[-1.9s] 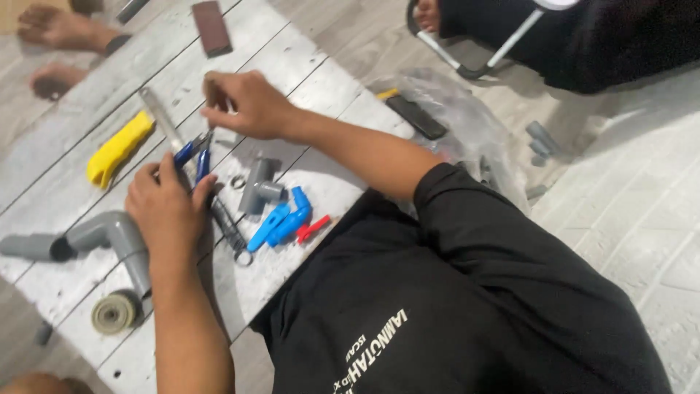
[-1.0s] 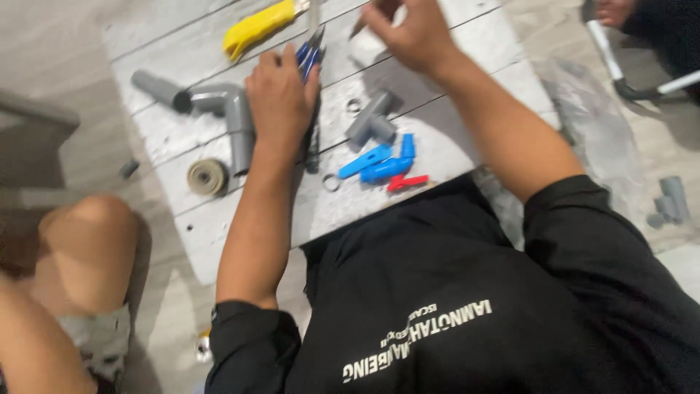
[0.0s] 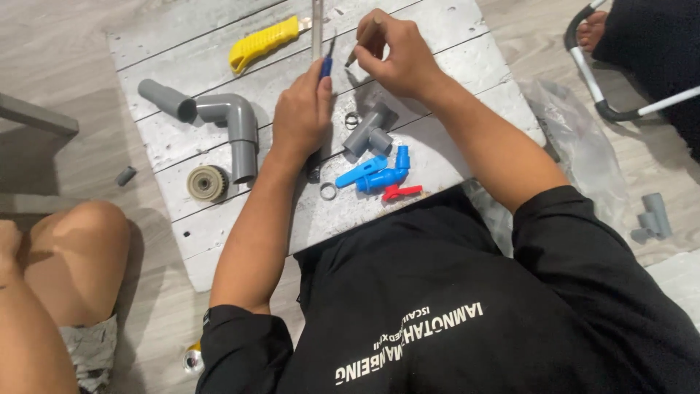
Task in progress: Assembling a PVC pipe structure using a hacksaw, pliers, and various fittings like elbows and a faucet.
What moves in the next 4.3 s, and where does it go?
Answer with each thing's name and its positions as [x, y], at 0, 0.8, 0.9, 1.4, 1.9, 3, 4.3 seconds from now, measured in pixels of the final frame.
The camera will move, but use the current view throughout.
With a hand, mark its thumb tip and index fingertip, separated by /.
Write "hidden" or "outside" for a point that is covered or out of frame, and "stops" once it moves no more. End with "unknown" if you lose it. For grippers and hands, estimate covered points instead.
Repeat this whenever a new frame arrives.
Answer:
wooden-handled craft knife: [363, 41] [358, 38] [358, 38] [357, 37] [357, 38] [359, 36] [390, 35]
right hand: [359, 53]/[361, 44] [353, 55]/[350, 45] [353, 55]/[351, 46] [352, 55]/[353, 48] [353, 56]/[352, 49] [352, 56]/[354, 49] [369, 34]/[369, 48]

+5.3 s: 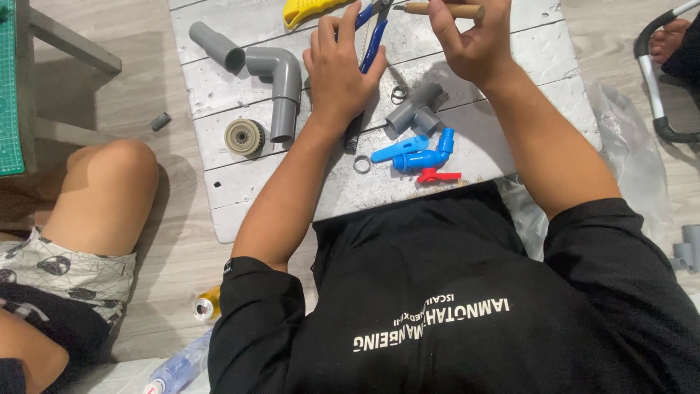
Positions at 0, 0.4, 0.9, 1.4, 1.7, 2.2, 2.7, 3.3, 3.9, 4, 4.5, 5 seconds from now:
blue-handled cutting pliers: [373, 26] [373, 28] [373, 28] [372, 25] [371, 25] [370, 23] [361, 20] [365, 20] [367, 29] [368, 29] [372, 34] [370, 52]
wooden-handled craft knife: [443, 10] [440, 12] [438, 14] [439, 13] [438, 9] [440, 9] [417, 10] [424, 12] [421, 19] [420, 21] [420, 14] [420, 14]
left hand: [380, 49]/[356, 3] [382, 51]/[357, 4] [383, 51]/[358, 4] [381, 48]/outside [382, 48]/[352, 1] [379, 48]/[351, 3] [375, 39]/[352, 4] [379, 42]/[352, 3] [374, 49]/[352, 7] [376, 52]/[355, 11] [377, 56]/[360, 14] [384, 57]/[366, 29]
right hand: [435, 4]/[434, 14] [429, 7]/[418, 18] [426, 7]/[420, 16] [428, 6]/[428, 4] [429, 5]/outside [433, 9]/outside [415, 19]/[419, 10] [428, 13]/[425, 9] [425, 30]/[426, 21] [423, 31]/[424, 23] [420, 36]/[422, 25] [413, 36]/[413, 22]

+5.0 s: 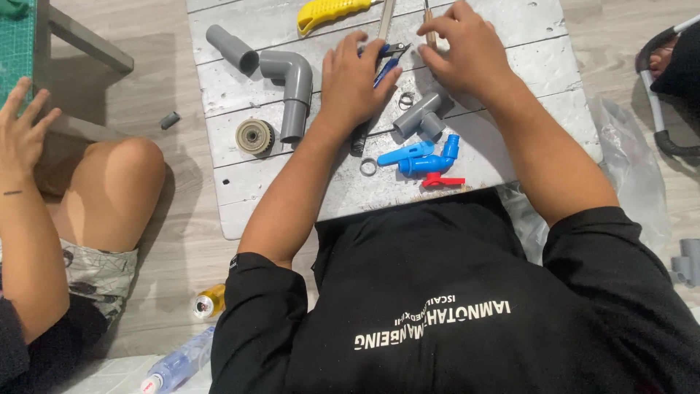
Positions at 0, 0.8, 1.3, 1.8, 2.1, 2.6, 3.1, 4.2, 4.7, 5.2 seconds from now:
blue-handled cutting pliers: [386, 59] [376, 43] stops
wooden-handled craft knife: [430, 30] [423, 43] stops
left hand: [394, 68]/[378, 41] [321, 62]/[299, 37] [325, 67]/[301, 44] [327, 68]/[306, 50] [326, 69]/[305, 49] [328, 70]/[305, 53] stops
right hand: [422, 49]/[423, 36] [364, 152]/[366, 137] [373, 138]/[377, 126] [375, 135]/[378, 123] [374, 134]/[379, 122] [376, 133]/[379, 121] [378, 131]/[380, 119] [380, 132]/[386, 121] stops

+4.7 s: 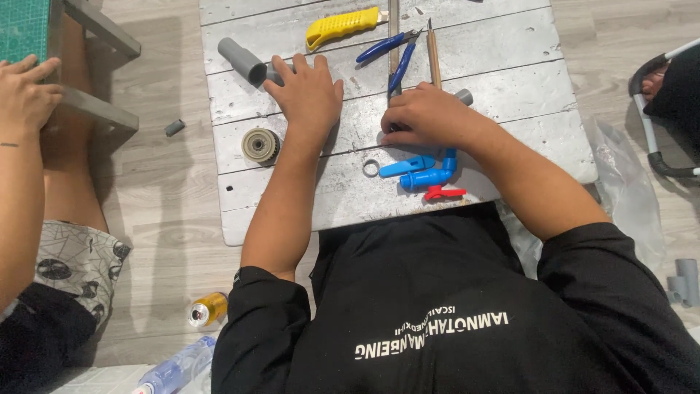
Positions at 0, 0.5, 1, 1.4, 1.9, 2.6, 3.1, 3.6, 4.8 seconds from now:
small hacksaw with black handle: [393, 66] [393, 66] [393, 66] [393, 66] [393, 66] [393, 66] [399, 57] [410, 27] [397, 26]
gray PVC elbow with pipe: [276, 72] [276, 72] [276, 72] [276, 72] [276, 72] [276, 72] [295, 79] [307, 69] [301, 34]
left hand: [337, 81]/[316, 64] [338, 81]/[317, 65] [339, 82]/[319, 64] [339, 82]/[318, 63] [339, 82]/[319, 66] [334, 85]/[314, 65] [326, 95]/[308, 69] [322, 80]/[309, 47] [290, 16]/[305, 15]
right hand: [386, 141]/[391, 130] [387, 142]/[393, 130] [387, 141]/[393, 131] [387, 141]/[394, 131] [388, 142]/[394, 132] [395, 136]/[397, 131] [406, 121]/[405, 120] [463, 45]/[459, 55] [431, 70]/[417, 24]

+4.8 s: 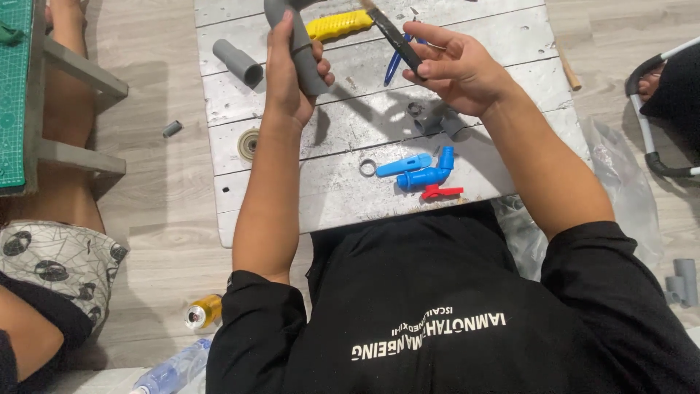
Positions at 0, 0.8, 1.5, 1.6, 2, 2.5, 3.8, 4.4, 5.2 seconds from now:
small hacksaw with black handle: [388, 30] [356, 43] [363, 24] [341, 26] [363, 19] [334, 27] [344, 10] [346, 23] [341, 24]
gray PVC elbow with pipe: [295, 38] [315, 39] [344, 34] [385, 44] [343, 36] [373, 42] [353, 18] [358, 24] [379, 28]
left hand: [284, 21]/[299, 20] [286, 24]/[331, 36] [328, 34]/[368, 55] [346, 41]/[378, 60] [324, 32]/[367, 44] [347, 39]/[386, 62] [326, 27]/[371, 32] [339, 38]/[365, 35] [377, 50]/[382, 52]
right hand: [423, 74]/[409, 28] [405, 66]/[403, 66] [421, 48]/[437, 46] [417, 49]/[431, 49] [428, 42]/[442, 33] [410, 56]/[422, 55] [418, 44]/[425, 52] [413, 59]/[422, 43] [408, 65]/[414, 48]

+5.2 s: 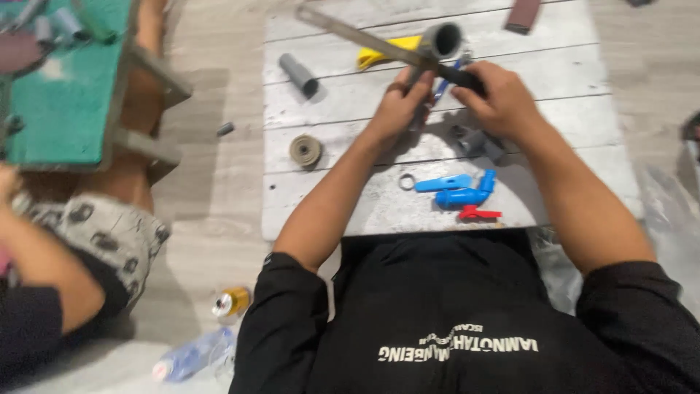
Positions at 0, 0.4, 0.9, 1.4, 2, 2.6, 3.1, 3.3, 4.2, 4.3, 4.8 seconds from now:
small hacksaw with black handle: [394, 51] [397, 53] [386, 50] [385, 53] [385, 49] [390, 60] [410, 58] [389, 67] [407, 68] [406, 68] [405, 77]
gray PVC elbow with pipe: [430, 57] [424, 57] [421, 54] [417, 54] [418, 54] [415, 52] [404, 55] [439, 65] [439, 61] [438, 62] [440, 67]
left hand: [426, 75]/[430, 78] [424, 73]/[427, 71] [420, 68]/[422, 75] [418, 69]/[419, 77] [419, 69]/[422, 72] [422, 77]/[415, 87] [418, 95]/[413, 68] [433, 105]/[429, 86] [429, 102]/[426, 81] [430, 102]/[427, 81] [428, 109]/[419, 99]
right hand: [454, 92]/[461, 77] [452, 93]/[460, 80] [449, 93]/[454, 76] [448, 91]/[453, 71] [452, 87]/[454, 75] [450, 89]/[454, 76] [467, 79]/[472, 64] [456, 88]/[460, 67] [463, 85]/[464, 66] [461, 85]/[464, 65] [457, 96]/[462, 76]

